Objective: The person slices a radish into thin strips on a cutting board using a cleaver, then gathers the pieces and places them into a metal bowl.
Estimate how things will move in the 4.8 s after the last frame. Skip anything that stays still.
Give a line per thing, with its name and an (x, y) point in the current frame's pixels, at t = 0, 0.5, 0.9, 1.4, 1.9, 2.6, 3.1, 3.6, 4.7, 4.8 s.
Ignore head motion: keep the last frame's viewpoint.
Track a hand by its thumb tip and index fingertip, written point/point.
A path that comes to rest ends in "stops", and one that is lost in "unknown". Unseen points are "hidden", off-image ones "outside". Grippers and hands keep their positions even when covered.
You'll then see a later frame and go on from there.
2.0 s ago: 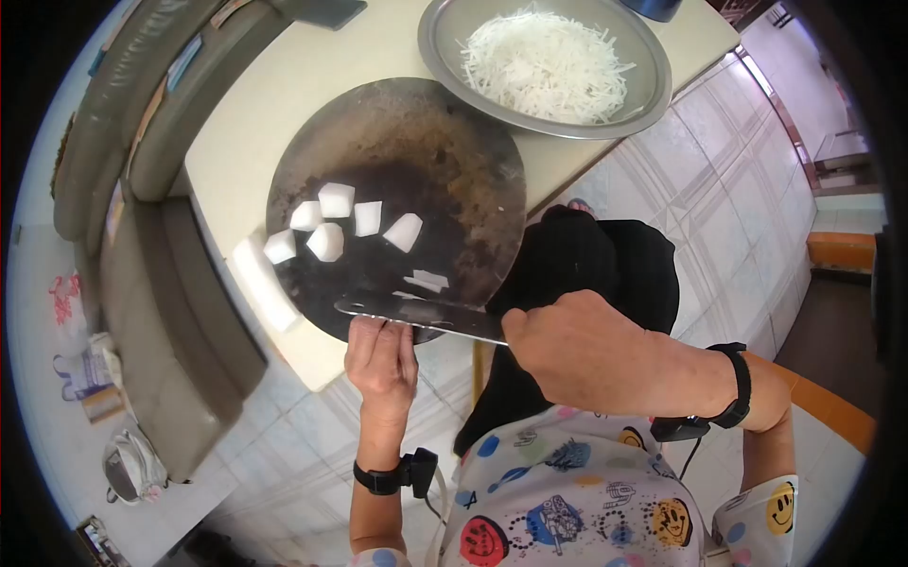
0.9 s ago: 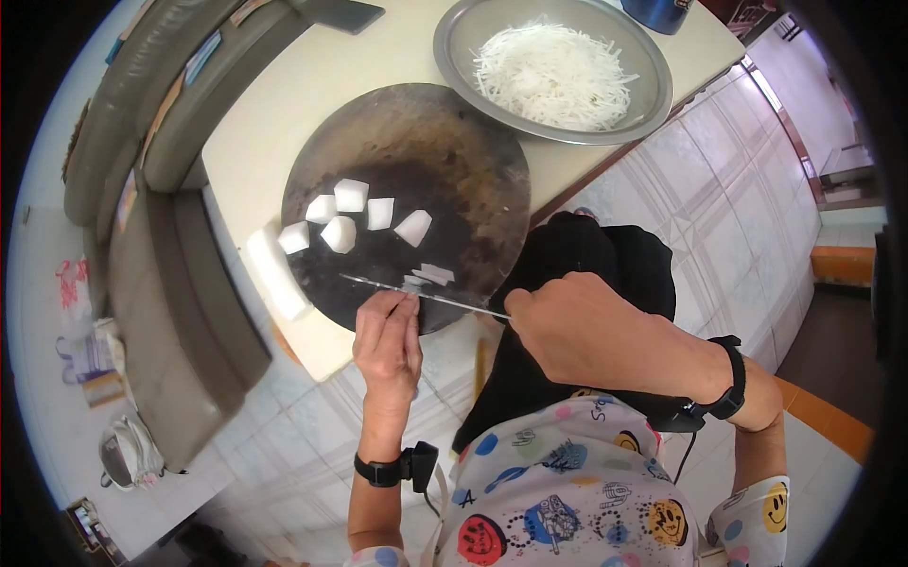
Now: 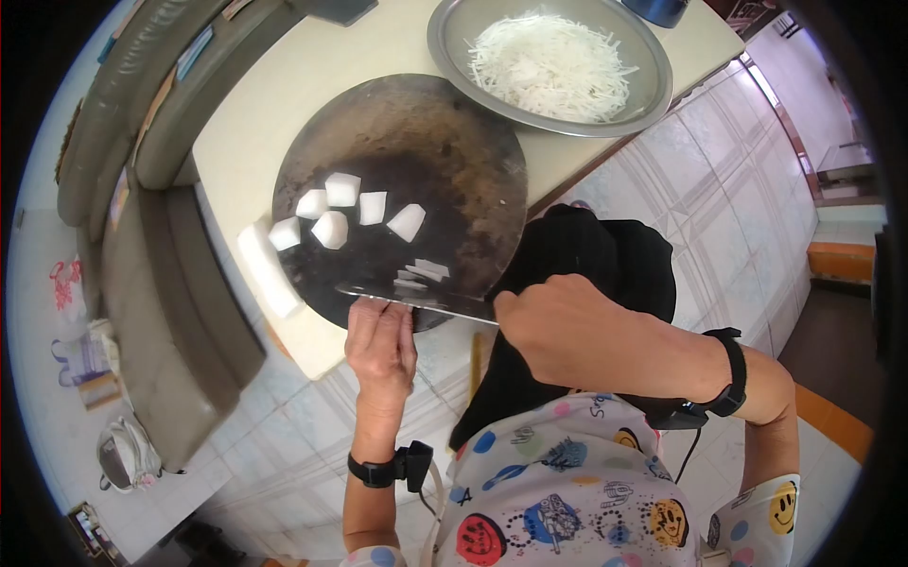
steel cleaver with black handle: (423, 302) (438, 299) (458, 282) (441, 312) (444, 314) (442, 324) (430, 323) (430, 322) (408, 322) (418, 322)
left hand: (403, 311)/(401, 304) (404, 308)/(402, 302) (402, 306)/(401, 288) (400, 317)/(400, 305) (399, 326)/(401, 309) stops
right hand: (532, 341)/(532, 333) (540, 344)/(541, 336) (540, 329)/(559, 332) (554, 354)/(549, 343) (560, 354)/(557, 346) (558, 370)/(551, 349) (548, 374)/(541, 358) (545, 365)/(543, 356) (515, 373)/(515, 365) (528, 374)/(526, 363)

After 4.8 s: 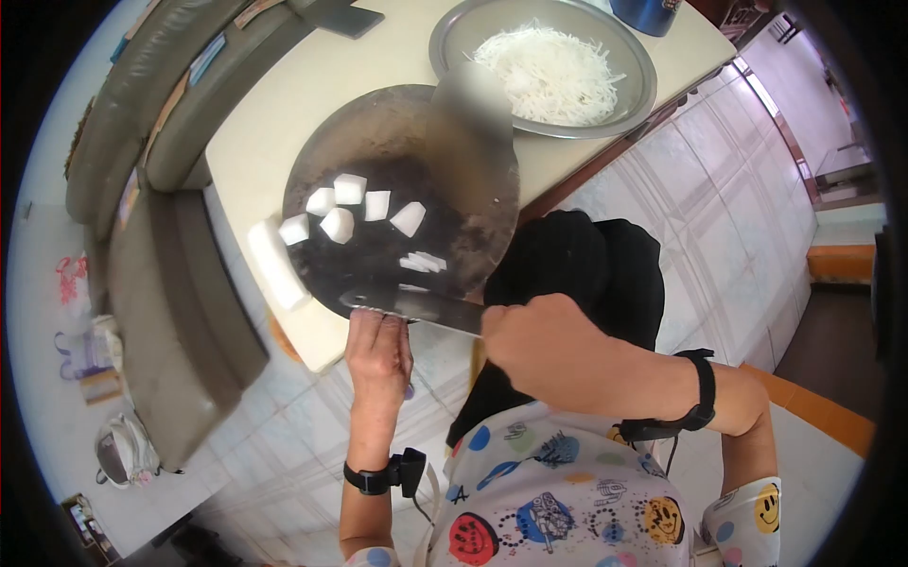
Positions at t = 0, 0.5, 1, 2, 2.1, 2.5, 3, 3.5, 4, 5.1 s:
steel cleaver with black handle: (416, 306) (458, 286) (459, 287) (460, 285) (460, 287) (459, 294) (460, 293) (417, 292) (444, 295) (439, 297)
thin white radish strips: (411, 288) (414, 268) (410, 272) (418, 283) (418, 283) (414, 286) (415, 285) (415, 277) (422, 287) (418, 289)
left hand: (398, 321)/(399, 310) (393, 284)/(388, 268) (396, 287)/(395, 284) (398, 318)/(410, 289) (398, 317)/(410, 288) (400, 314)/(409, 285) (404, 313)/(410, 289) (403, 319)/(410, 292) (402, 319)/(409, 291) (410, 328)/(413, 299)
right hand: (519, 357)/(517, 346) (554, 346)/(550, 331) (549, 343)/(555, 335) (557, 334)/(556, 322) (557, 336)/(557, 327) (563, 339)/(560, 327) (565, 335)/(561, 324) (517, 330)/(514, 320) (555, 334)/(551, 325) (541, 347)/(538, 331)

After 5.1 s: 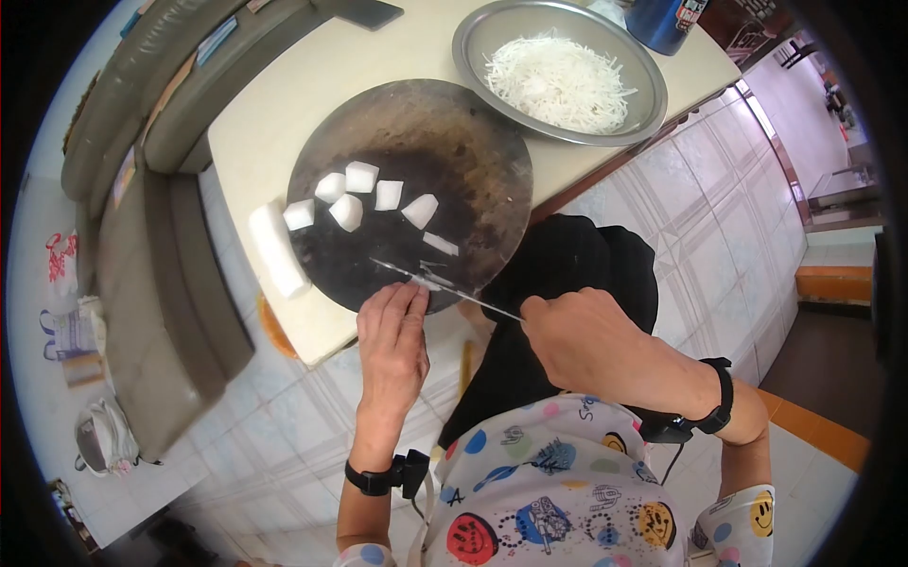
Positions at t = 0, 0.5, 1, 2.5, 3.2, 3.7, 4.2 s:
steel cleaver with black handle: (451, 289) (456, 307) (437, 305) (433, 297) (445, 283) stops
right hand: (551, 343)/(548, 328) (558, 362)/(553, 343) (533, 361)/(529, 340) (535, 342)/(533, 333) (525, 320)/(547, 324) (552, 329)/(551, 321) (532, 318)/(552, 316)

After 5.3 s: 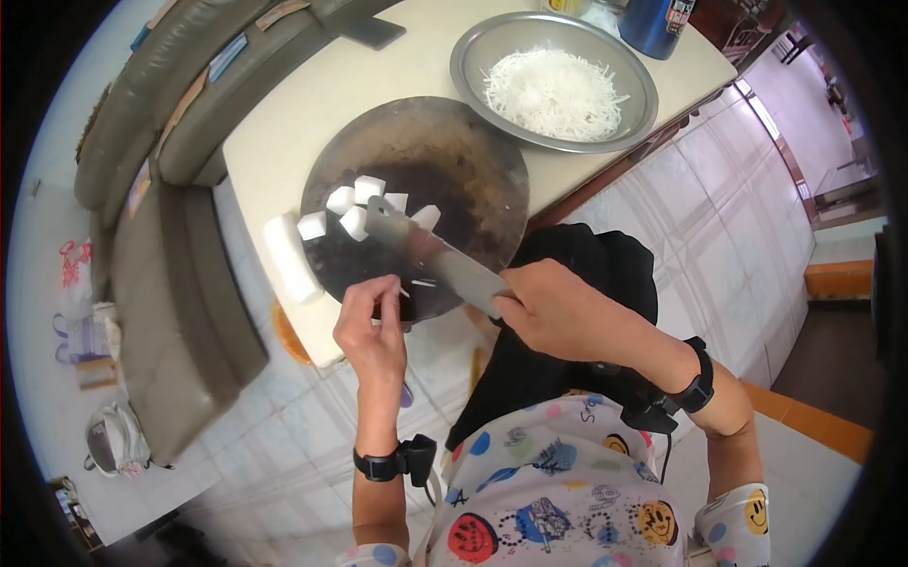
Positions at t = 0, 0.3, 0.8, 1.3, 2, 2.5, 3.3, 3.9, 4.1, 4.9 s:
steel cleaver with black handle: (440, 259) (460, 253) (452, 275) (506, 246) (514, 243) (511, 243) (524, 244) (479, 275) (473, 280) (441, 258)
thin white radish strips: (409, 288) (421, 282) (406, 284) (432, 278) (436, 278) (427, 284) (444, 258) stops
left hand: (389, 293)/(390, 279) (406, 289)/(409, 272) (389, 280)/(402, 255) (409, 284)/(413, 263) (416, 295)/(424, 270) (407, 294)/(413, 273) (431, 263)/(439, 243) (443, 291)/(445, 271) (441, 293)/(440, 273) (433, 299)/(440, 274)
right hand: (508, 305)/(518, 313) (510, 304)/(523, 330) (505, 318)/(517, 339) (547, 296)/(552, 320) (553, 293)/(559, 319) (550, 295)/(558, 323) (559, 298)/(567, 325) (561, 326)/(566, 319) (563, 330)/(563, 318) (521, 306)/(525, 299)

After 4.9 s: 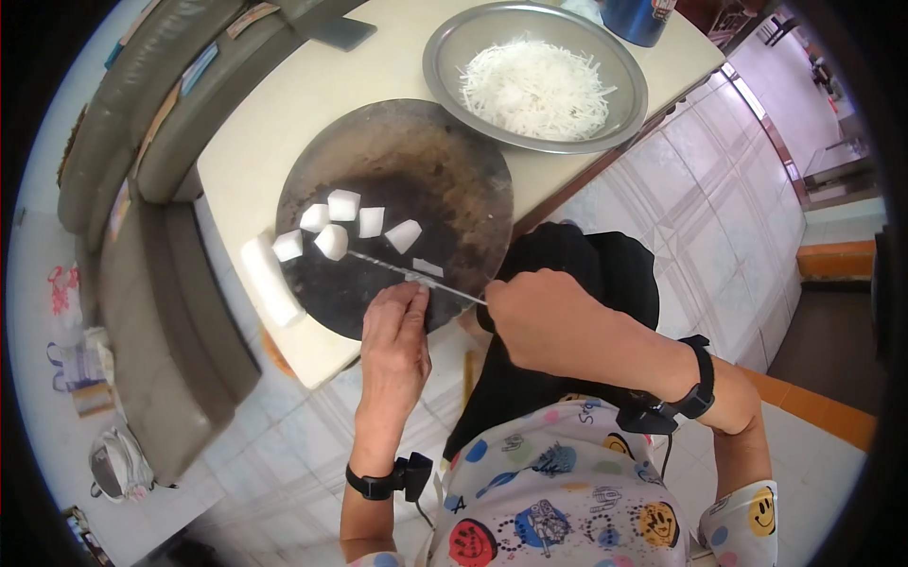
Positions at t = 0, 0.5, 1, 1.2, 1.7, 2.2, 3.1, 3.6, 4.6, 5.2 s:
steel cleaver with black handle: (421, 278) (429, 299) (416, 269) (425, 277) (424, 282) (391, 284) (442, 275) (417, 268) (428, 254) (437, 278)
thin white radish strips: (420, 279) (423, 286) (421, 279) (420, 280) (417, 281) (419, 285) (427, 269) (424, 266) (420, 277) (398, 297)
left hand: (416, 319)/(422, 294) (414, 322)/(420, 300) (418, 320)/(423, 293) (417, 320)/(422, 291) (416, 321)/(423, 290) (414, 322)/(421, 299) (421, 309)/(426, 277) (418, 309)/(425, 281) (411, 304)/(415, 280) (357, 303)/(376, 275)
right hand: (509, 324)/(513, 317) (528, 345)/(525, 333) (491, 319)/(499, 316) (508, 323)/(518, 320) (520, 322)/(529, 319) (478, 327)/(482, 318) (538, 325)/(536, 322) (504, 309)/(503, 303) (509, 308)/(508, 309) (488, 328)/(501, 348)

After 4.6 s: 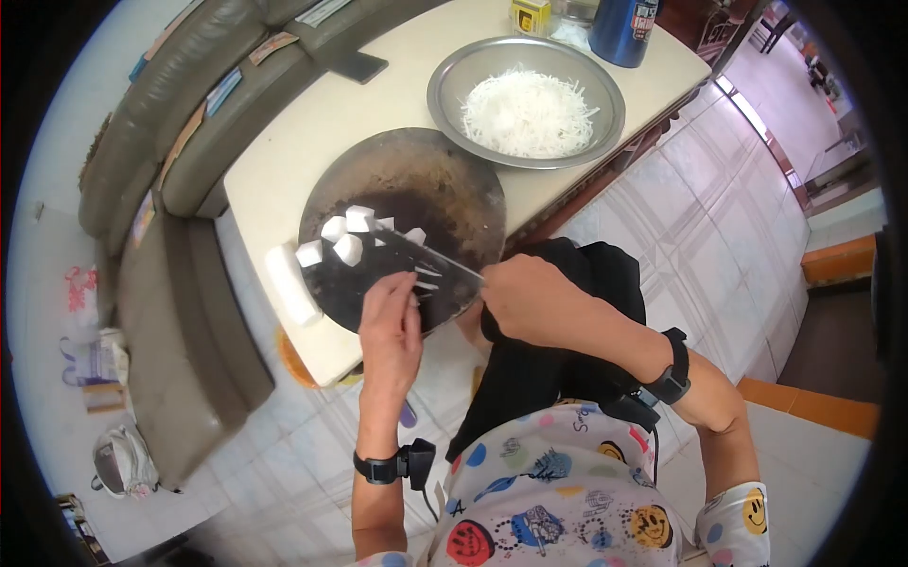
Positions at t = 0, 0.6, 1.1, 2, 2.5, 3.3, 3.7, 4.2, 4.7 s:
steel cleaver with black handle: (430, 257) (436, 272) (489, 289) (448, 318) (523, 222) (608, 181) (620, 185) (585, 213) (531, 249)
thin white radish strips: (424, 281) (405, 300) (410, 295) (403, 288) (470, 173) (521, 115) hidden hidden hidden
left hand: (415, 300)/(419, 280) (369, 299)/(385, 277) (382, 308)/(378, 283) (384, 308)/(382, 284) (467, 228)/(489, 190) (485, 158)/(530, 113) (504, 155)/(504, 145) (426, 231)/(413, 210) (413, 266)/(410, 241)
right hand: (500, 303)/(500, 305) (479, 315)/(491, 334) (526, 332)/(536, 352) (485, 361)/(494, 377) (552, 278)/(552, 295) (629, 238)/(625, 257) (636, 241)/(631, 255) (608, 269)/(600, 284) (558, 307)/(556, 323)

